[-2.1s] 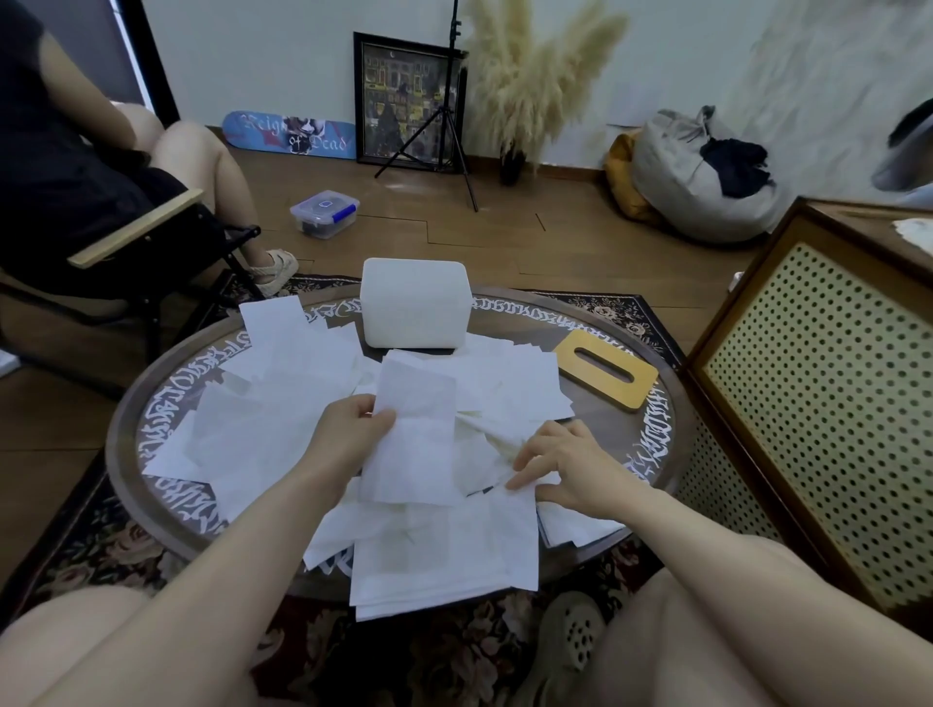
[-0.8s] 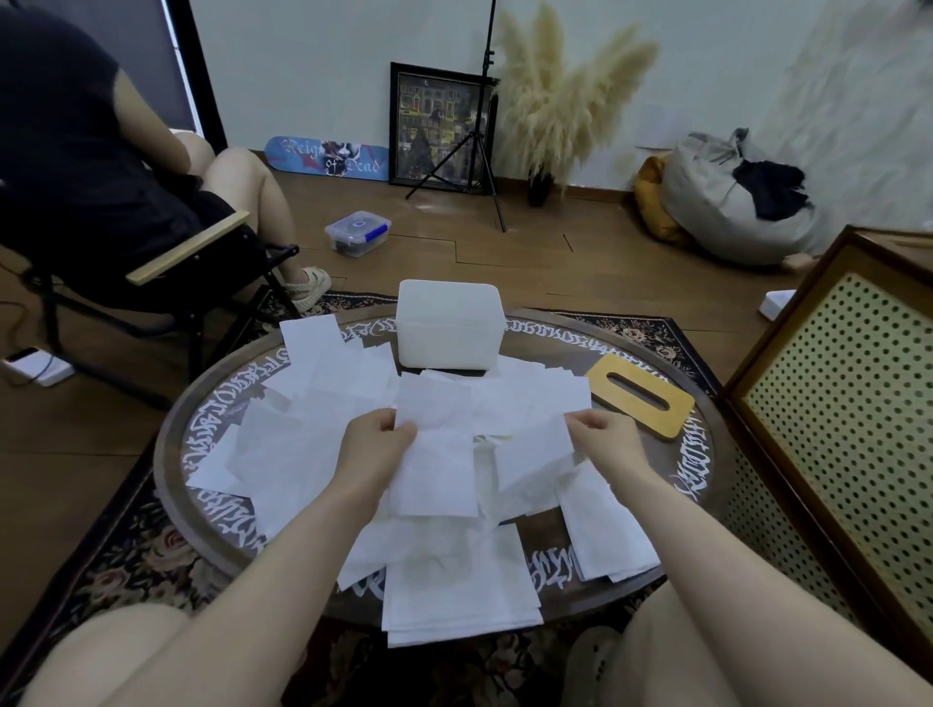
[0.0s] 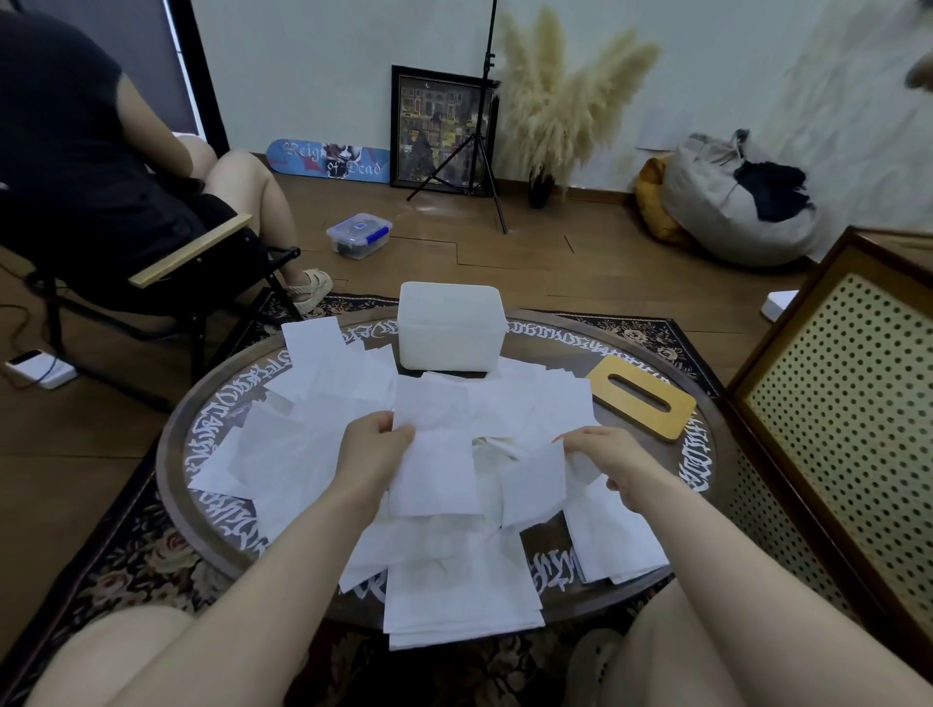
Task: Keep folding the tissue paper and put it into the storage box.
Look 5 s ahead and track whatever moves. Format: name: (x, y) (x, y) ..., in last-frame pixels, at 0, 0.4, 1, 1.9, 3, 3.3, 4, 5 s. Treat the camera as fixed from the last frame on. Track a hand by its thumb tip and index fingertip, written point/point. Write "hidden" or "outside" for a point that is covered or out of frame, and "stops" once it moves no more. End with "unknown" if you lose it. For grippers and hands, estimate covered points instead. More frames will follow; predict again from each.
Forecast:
white tissue stack: (433, 446) (432, 444) (434, 443) (477, 444) (474, 434) (473, 439) (475, 441) (483, 444)
white tissue sheet: (532, 484) (530, 429) (486, 418) hidden hidden hidden hidden hidden
white tissue sheet: (611, 531) (611, 531) (611, 531) (611, 531) (611, 531) (611, 531) (616, 523) (487, 441)
left hand: (403, 431)/(419, 434) (400, 431)/(410, 433) (422, 429)/(437, 415) (439, 426)/(461, 419) (450, 433)/(451, 412) (451, 434)/(452, 414) (452, 437)/(454, 420) (453, 429)/(464, 420)
right hand: (563, 441)/(554, 444) (568, 424)/(571, 432) (512, 420)/(512, 412) (506, 425)/(511, 425) (579, 446)/(577, 437) (611, 493)/(626, 472) (610, 506)/(615, 503) (515, 420)/(510, 422)

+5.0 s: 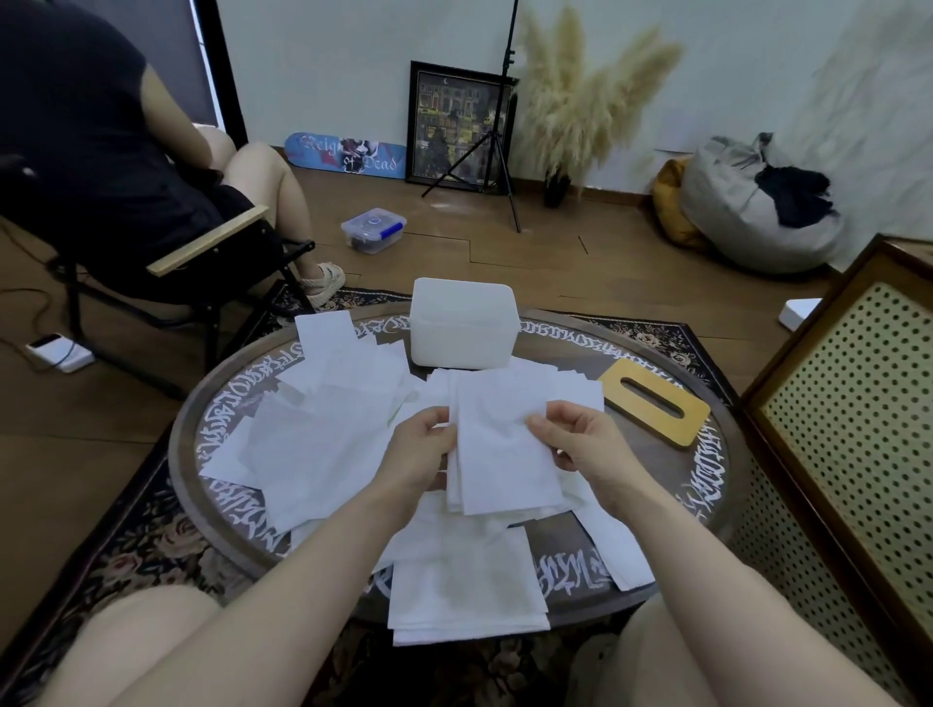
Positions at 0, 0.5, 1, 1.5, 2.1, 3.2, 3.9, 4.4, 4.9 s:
white tissue stack: (493, 443) (497, 438) (495, 441) (467, 419) (485, 396) (455, 418) (458, 384) (466, 295) (466, 297)
left hand: (464, 426)/(474, 418) (466, 424)/(474, 415) (472, 427)/(468, 411) (445, 415)/(442, 396) (427, 392)/(422, 399) (408, 434)/(409, 428) (406, 390)/(399, 386) (420, 301)/(425, 291) (421, 297)/(429, 289)
right hand: (526, 420)/(522, 422) (523, 419)/(519, 424) (519, 422)/(516, 426) (486, 450)/(492, 453) (522, 406)/(522, 402) (500, 437)/(492, 429) (507, 392)/(512, 395) (522, 313)/(515, 300) (509, 308)/(503, 298)

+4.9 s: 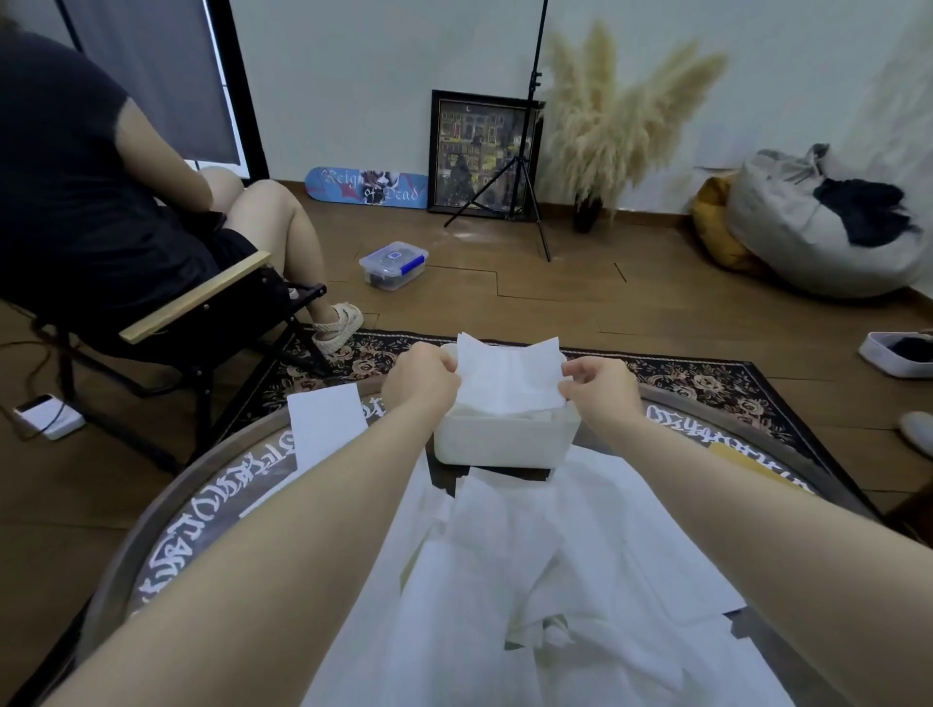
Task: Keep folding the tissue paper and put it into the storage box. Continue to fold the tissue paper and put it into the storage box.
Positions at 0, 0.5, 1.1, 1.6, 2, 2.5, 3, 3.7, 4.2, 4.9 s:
white tissue stack: (509, 375) (511, 407) (511, 413) hidden hidden hidden hidden hidden hidden hidden
white tissue stack: hidden hidden hidden (467, 625) (467, 625) (467, 625) (495, 608) (459, 678) (438, 643) (439, 634)
white tissue sheet: hidden hidden hidden hidden hidden hidden hidden hidden (600, 678) (628, 659)
left hand: (447, 376)/(458, 363) (466, 386)/(468, 373) (473, 424)/(479, 401) (445, 596)/(456, 557) outside/(414, 657) outside/(381, 658) outside/(415, 616) outside (386, 688)/(415, 694) (386, 676)/(414, 688)
right hand: (566, 387)/(556, 372) (565, 398)/(549, 390) (558, 430)/(547, 407) (526, 624)/(501, 554) (492, 695)/(463, 611) outside/(432, 649) (530, 629)/(527, 664) outside (617, 634)/(601, 614) (640, 622)/(624, 605)

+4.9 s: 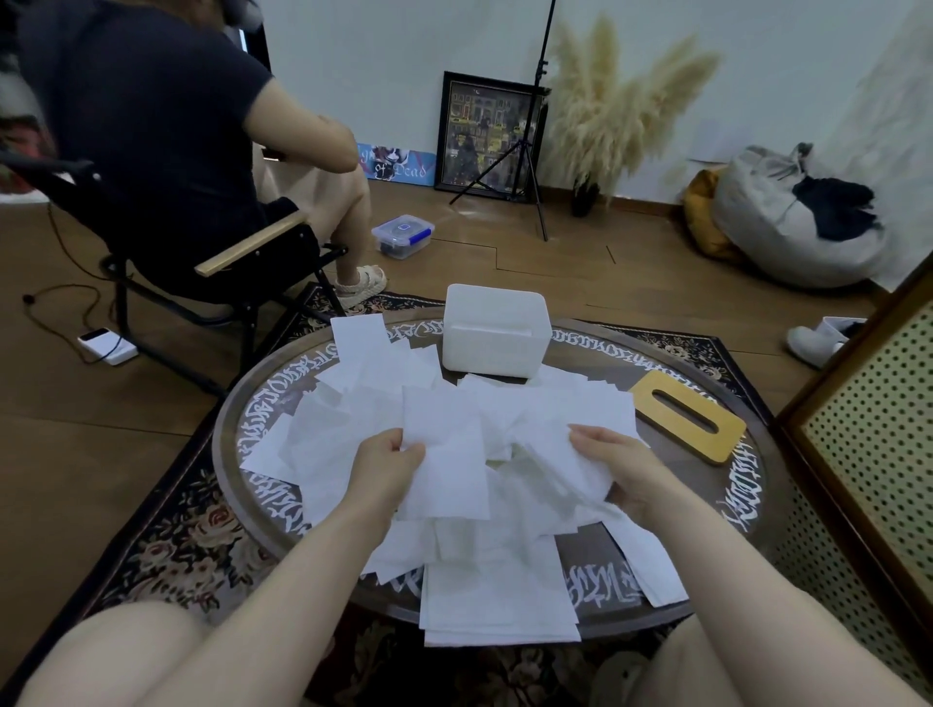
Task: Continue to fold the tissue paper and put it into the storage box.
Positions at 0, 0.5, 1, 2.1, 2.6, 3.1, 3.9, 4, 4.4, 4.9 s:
white tissue stack: (445, 453) (446, 453) (450, 454) (445, 453) (443, 456) (444, 456) (443, 446) (441, 446) (463, 458) (503, 463)
white tissue sheet: (561, 459) (557, 455) (567, 428) (529, 507) (524, 515) (540, 476) (506, 479) (508, 482) (519, 458) hidden
left hand: (416, 449)/(433, 448) (419, 448)/(438, 442) (421, 449)/(441, 444) (418, 450)/(437, 450) (416, 451)/(435, 449) (414, 461)/(433, 460) (441, 444)/(459, 436) (441, 444)/(459, 436) (449, 448)/(471, 444) (476, 450)/(498, 445)
right hand: (569, 435)/(563, 433) (597, 486)/(555, 438) (577, 423)/(561, 440) (544, 465)/(546, 458) (545, 517)/(544, 490) (564, 445)/(557, 434) (528, 468)/(527, 453) (528, 468)/(524, 463) (541, 437)/(543, 440) (536, 444)/(532, 443)

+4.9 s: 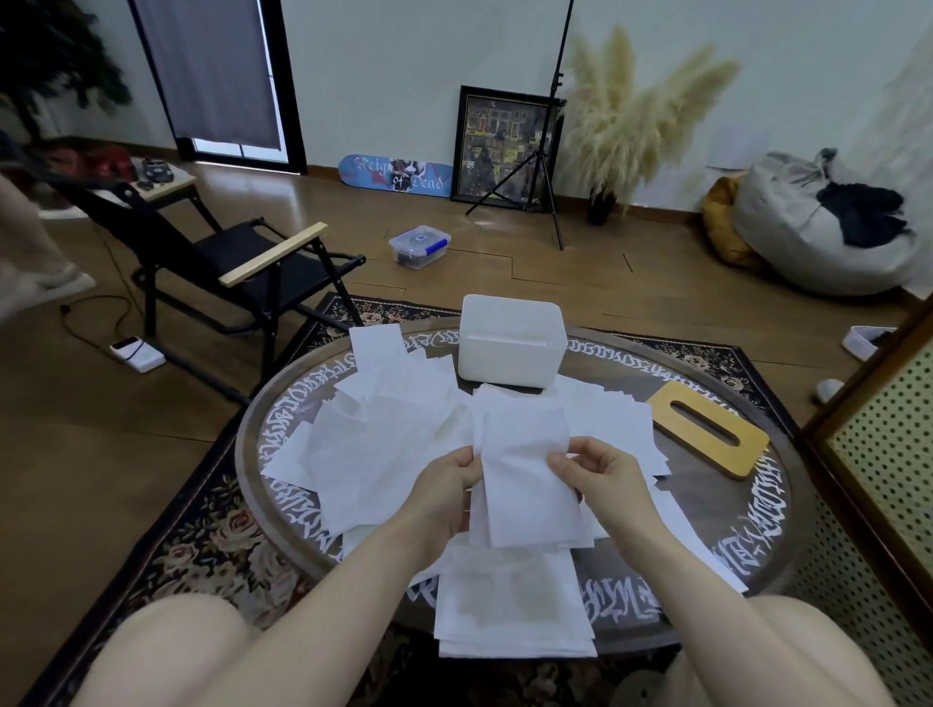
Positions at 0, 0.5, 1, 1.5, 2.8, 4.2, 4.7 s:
white tissue stack: (518, 474) (523, 472) (519, 468) (516, 493) (516, 481) (511, 472) (540, 471)
white tissue sheet: (695, 547) (695, 547) (695, 547) (695, 547) (672, 565) (560, 476) hidden
left hand: (491, 460)/(512, 456) (495, 451)/(518, 444) (497, 455)/(511, 443) (507, 475)/(510, 462) (496, 470)/(505, 463) (496, 460)/(515, 461) (504, 453)/(519, 466)
right hand: (550, 454)/(547, 454) (546, 455)/(547, 461) (543, 452)/(551, 447) (534, 489)/(532, 476) (677, 558)/(695, 530) (578, 471)/(584, 477) (573, 467)/(578, 472)

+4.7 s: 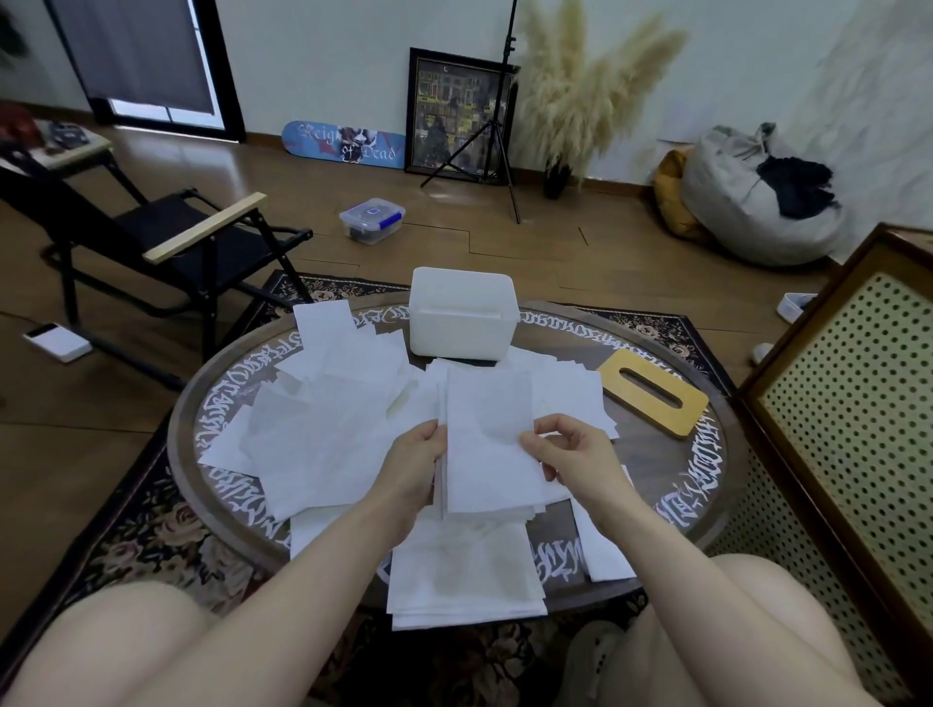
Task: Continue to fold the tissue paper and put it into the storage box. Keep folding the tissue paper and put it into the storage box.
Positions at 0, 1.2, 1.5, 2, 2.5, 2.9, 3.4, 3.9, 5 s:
white tissue stack: (490, 442) (466, 429) (460, 428) (462, 445) (470, 394) (473, 309) (470, 280) (464, 308) (452, 305)
left hand: (454, 426)/(470, 438) (417, 409)/(411, 387) (411, 427)/(408, 430) (418, 447)/(416, 445) (421, 395)/(412, 382) (425, 313)/(421, 309) (425, 278)/(426, 265) (417, 294)/(429, 286) (401, 356)/(407, 343)
right hand: (522, 435)/(527, 440) (508, 451)/(512, 455) (503, 438)/(504, 446) (507, 457)/(499, 461) (518, 403)/(516, 406) (518, 321)/(517, 319) (507, 294)/(504, 287) (506, 293)/(506, 279) (478, 378)/(477, 343)

